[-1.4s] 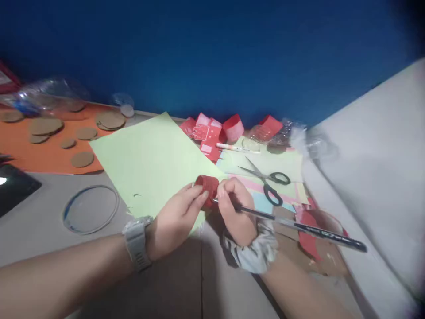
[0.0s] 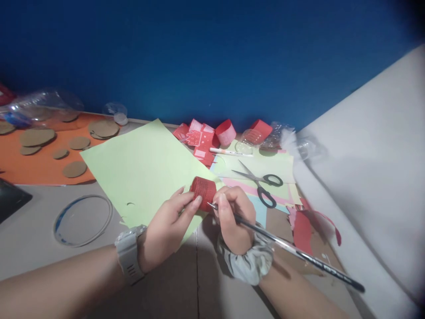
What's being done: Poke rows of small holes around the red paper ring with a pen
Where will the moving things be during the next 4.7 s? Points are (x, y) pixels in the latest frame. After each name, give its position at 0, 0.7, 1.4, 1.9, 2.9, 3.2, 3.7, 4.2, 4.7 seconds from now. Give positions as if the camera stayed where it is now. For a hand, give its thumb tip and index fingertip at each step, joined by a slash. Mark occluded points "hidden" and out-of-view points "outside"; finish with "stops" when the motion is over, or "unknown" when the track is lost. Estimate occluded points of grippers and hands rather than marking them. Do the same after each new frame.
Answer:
black gel pen: (279, 243) (272, 221) (272, 221) (273, 221) (277, 235) (282, 261) (273, 227) (270, 222) (270, 217)
left hand: (202, 198)/(206, 212) (203, 198)/(208, 210) (204, 199)/(207, 211) (204, 198)/(207, 213) (202, 195)/(208, 204) (204, 198)/(210, 200) (202, 198)/(206, 208) (203, 199)/(208, 209) (203, 199)/(210, 209)
right hand: (217, 196)/(218, 208) (213, 188)/(219, 203) (213, 188)/(220, 203) (213, 189)/(221, 204) (221, 192)/(222, 207) (222, 209)/(223, 220) (214, 188)/(218, 203) stops

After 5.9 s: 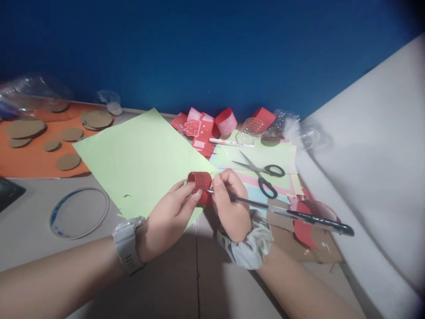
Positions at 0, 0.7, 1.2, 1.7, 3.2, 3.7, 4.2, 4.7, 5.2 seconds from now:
black gel pen: (274, 209) (276, 206) (276, 209) (281, 225) (280, 238) (278, 238) (276, 245) stops
left hand: (201, 189)/(205, 202) (201, 190)/(201, 204) (200, 190)/(200, 203) (200, 187)/(207, 196) (201, 188)/(197, 208) (200, 188)/(201, 205) (201, 187)/(200, 208) (200, 188)/(194, 209) (200, 188)/(194, 207)
right hand: (214, 177)/(220, 194) (211, 181)/(217, 197) (211, 182)/(217, 197) (220, 184)/(223, 201) (205, 195)/(213, 208) (206, 194)/(212, 206) (205, 197)/(213, 210) stops

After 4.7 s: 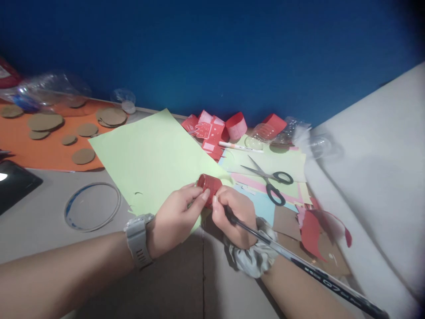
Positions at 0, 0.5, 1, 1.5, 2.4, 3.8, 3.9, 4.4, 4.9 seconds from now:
red paper ring with drawn face: (210, 188) (209, 188) (213, 182) (209, 183) (211, 181) (212, 181) (208, 180) (210, 178) (204, 176)
black gel pen: (287, 254) (288, 252) (284, 228) (267, 246) (260, 250) (274, 242) (262, 249) (262, 247) (273, 235)
left hand: (211, 190)/(204, 210) (210, 190)/(203, 208) (212, 192)/(222, 197) (215, 193)/(219, 192) (206, 184)/(207, 200) (214, 200)/(215, 195) (211, 194)/(211, 188) (209, 191)/(211, 190) (204, 183)/(207, 189)
right hand: (213, 200)/(224, 216) (213, 200)/(223, 214) (242, 171)/(232, 177) (218, 182)/(218, 194) (215, 185)/(219, 200) (223, 181)/(224, 197) (214, 187)/(218, 200) (218, 182)/(219, 193) (239, 184)/(233, 177)

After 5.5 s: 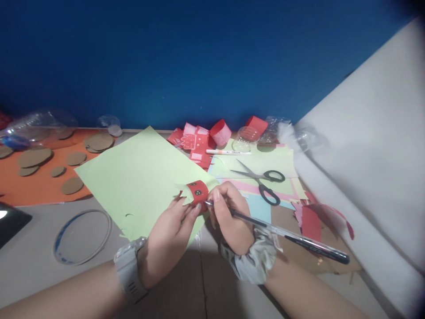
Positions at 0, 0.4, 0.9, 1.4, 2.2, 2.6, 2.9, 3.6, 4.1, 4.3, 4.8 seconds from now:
red paper ring with drawn face: (199, 193) (198, 194) (199, 194) (199, 194) (200, 195) (200, 199) (198, 197) (202, 203) stops
black gel pen: (271, 229) (269, 227) (269, 226) (270, 227) (271, 225) (281, 255) (283, 265) (273, 230) stops
left hand: (199, 203)/(207, 205) (198, 205)/(204, 209) (198, 203)/(204, 208) (198, 203)/(204, 209) (199, 203)/(207, 207) (200, 204)/(198, 222) (196, 202)/(189, 223) (194, 203)/(201, 221) (192, 204)/(203, 214) (192, 205)/(203, 213) (189, 210)/(201, 210)
right hand: (212, 192)/(213, 204) (211, 192)/(212, 205) (210, 193)/(213, 205) (210, 192)/(213, 205) (213, 191)/(214, 206) (223, 207)/(220, 220) (219, 214)/(221, 226) (212, 196)/(216, 208) stops

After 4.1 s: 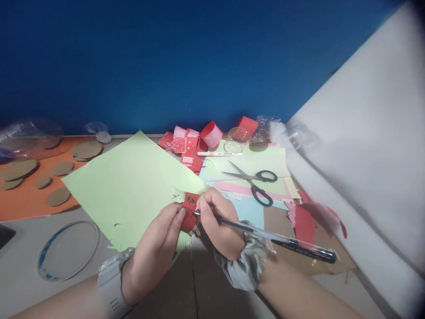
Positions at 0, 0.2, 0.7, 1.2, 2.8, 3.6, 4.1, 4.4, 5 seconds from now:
black gel pen: (260, 233) (260, 233) (261, 235) (261, 234) (262, 238) (262, 241) stops
right hand: (200, 204)/(203, 214) (199, 204)/(203, 216) (199, 204)/(203, 215) (199, 204)/(202, 215) (200, 203)/(200, 216) (199, 205)/(201, 216) (197, 208)/(202, 219) (197, 206)/(202, 219) (193, 209)/(204, 223)

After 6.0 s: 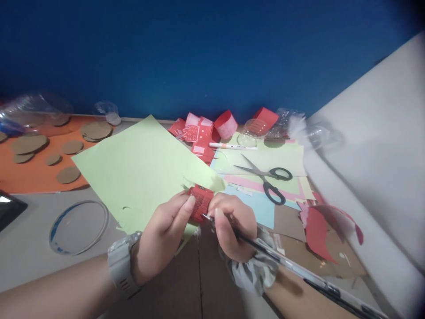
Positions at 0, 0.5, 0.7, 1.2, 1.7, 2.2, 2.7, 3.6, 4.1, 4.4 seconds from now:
black gel pen: (287, 262) (283, 237) (284, 236) (283, 237) (285, 243) (285, 245) (283, 243) (281, 239) (280, 233) (282, 237)
left hand: (193, 196)/(197, 220) (196, 199)/(205, 212) (196, 200)/(206, 210) (197, 201)/(204, 210) (196, 202)/(203, 207) (197, 200)/(202, 212) stops
right hand: (213, 210)/(215, 223) (213, 193)/(213, 207) (210, 195)/(212, 209) (211, 196)/(213, 209) (209, 198)/(214, 212) (207, 199)/(215, 215) (209, 197)/(213, 212) (211, 195)/(212, 208) (209, 195)/(213, 209) (207, 197)/(213, 212)

